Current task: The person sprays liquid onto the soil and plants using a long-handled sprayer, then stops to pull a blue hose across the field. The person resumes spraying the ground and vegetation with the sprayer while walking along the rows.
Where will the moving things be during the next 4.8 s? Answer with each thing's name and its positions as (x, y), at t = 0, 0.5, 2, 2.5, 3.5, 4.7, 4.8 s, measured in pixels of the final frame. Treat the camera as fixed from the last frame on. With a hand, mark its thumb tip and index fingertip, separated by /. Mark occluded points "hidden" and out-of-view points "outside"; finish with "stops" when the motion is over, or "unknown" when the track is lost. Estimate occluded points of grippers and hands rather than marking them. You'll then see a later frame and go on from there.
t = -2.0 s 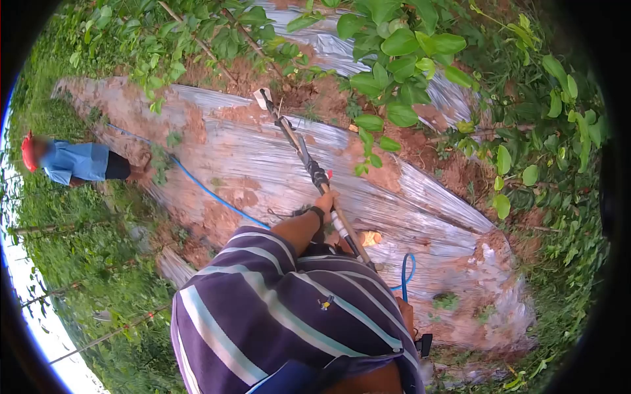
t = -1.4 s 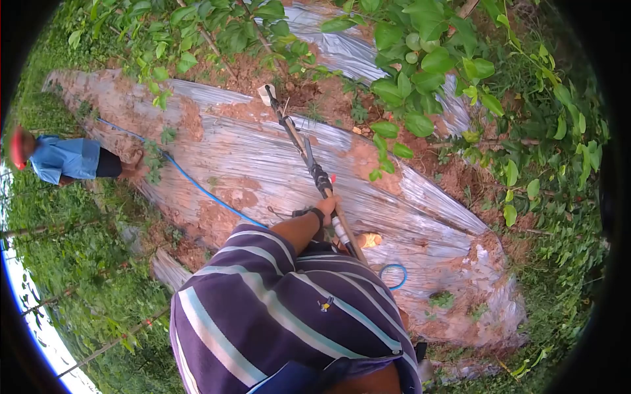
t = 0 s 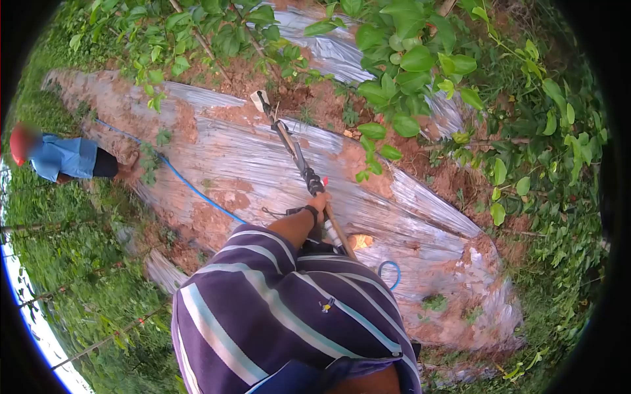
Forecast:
long-handled sprayer wand: (313, 180) (340, 191) (329, 185) (317, 185) (316, 188) (359, 183) (358, 184)
left hand: (329, 195)/(327, 198) (355, 204)/(350, 208) (347, 204)/(344, 206) (338, 204)/(337, 206) (333, 202)/(331, 206) (365, 204)/(357, 202) (365, 203)/(355, 202)
right hand: (380, 313)/(380, 313) (404, 315)/(402, 316) (395, 314)/(396, 314) (380, 321)/(381, 319) (380, 321)/(379, 323) (441, 296)/(439, 301) (435, 293)/(433, 300)

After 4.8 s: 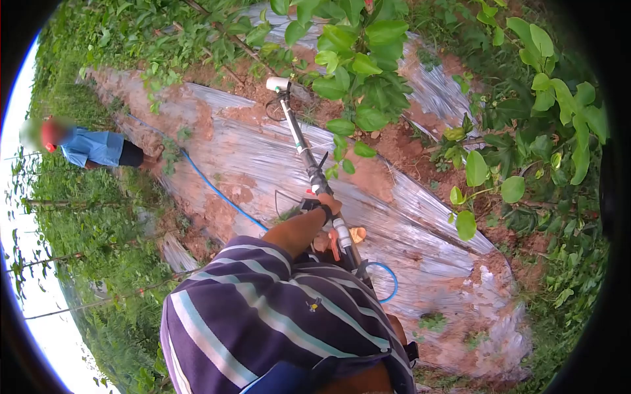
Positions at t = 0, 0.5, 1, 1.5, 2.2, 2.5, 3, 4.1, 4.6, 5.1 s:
long-handled sprayer wand: (317, 180) (302, 180) (239, 142) (195, 107) (204, 122) (203, 119) (199, 124) (159, 153) (151, 158) (155, 147)
blue hose: (217, 192) (217, 192) (217, 192) (158, 154) (176, 176) (180, 184) (163, 170) (157, 184) (163, 196) (158, 183)
left hand: (337, 202)/(328, 201) (324, 200)/(323, 204) (263, 152)/(265, 157) (214, 111)/(219, 115) (173, 195)/(175, 194) (165, 198)/(169, 198) (161, 162)/(164, 162) (154, 188)/(156, 189) (155, 178)/(158, 180) (158, 167)/(161, 169)
right hand: (384, 312)/(381, 318) (378, 311)/(380, 317) (307, 248)/(312, 254) (200, 164)/(208, 169) (226, 167)/(232, 176) (230, 169)/(234, 177) (228, 191)/(233, 192) (167, 216)/(168, 223) (159, 213)/(160, 220) (147, 207)/(146, 213)

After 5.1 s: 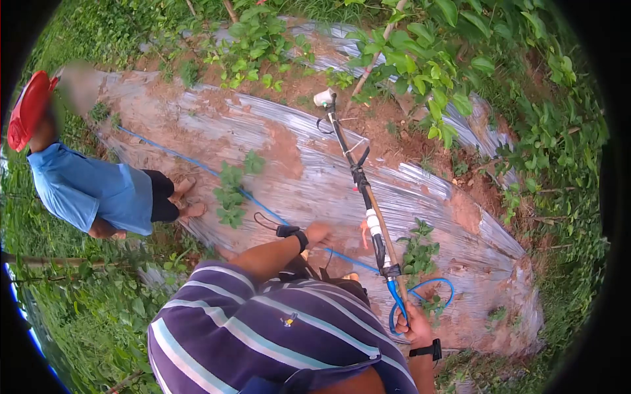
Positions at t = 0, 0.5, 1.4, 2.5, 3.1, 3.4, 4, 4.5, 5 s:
long-handled sprayer wand: (368, 197) (363, 202) (354, 173) (366, 175) stops
blue hose: (345, 257) (351, 254) (420, 255) stops
left hand: (334, 229)/(335, 232) (340, 226)/(338, 230) (362, 192)/(363, 195) (375, 193)/(372, 199) (335, 192)/(332, 196) (341, 200)/(337, 203) (336, 203)/(333, 204) (333, 205)/(330, 198) (334, 207)/(332, 195)
right hand: (412, 301)/(401, 312) (401, 305)/(390, 314) (385, 310)/(383, 313) (393, 307)/(398, 309) (386, 305)/(391, 307) (383, 310)/(387, 313) stops

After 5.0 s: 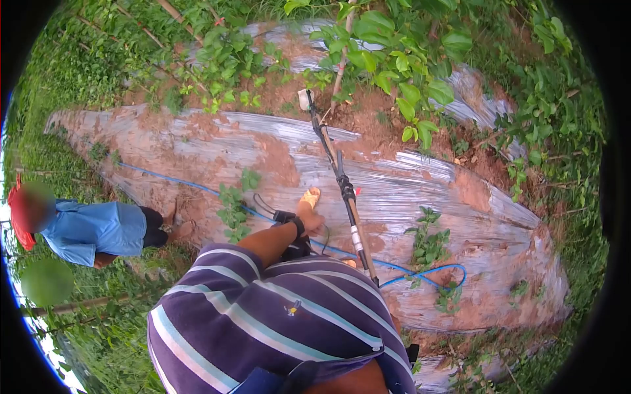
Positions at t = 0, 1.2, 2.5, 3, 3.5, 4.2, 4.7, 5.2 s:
left hand: (323, 221)/(320, 208) (352, 205)/(352, 207) (356, 208)/(353, 210) (353, 210)/(351, 210) (355, 208)/(352, 208) (353, 210)/(351, 211) (349, 191)/(349, 194) (343, 203)/(340, 204)
right hand: (380, 317)/(384, 319) (370, 317)/(363, 321) (374, 319)/(376, 320) (372, 318)/(374, 318) (372, 317)/(374, 318) (369, 317)/(371, 317) (367, 319)/(367, 319) (365, 317)/(360, 319)

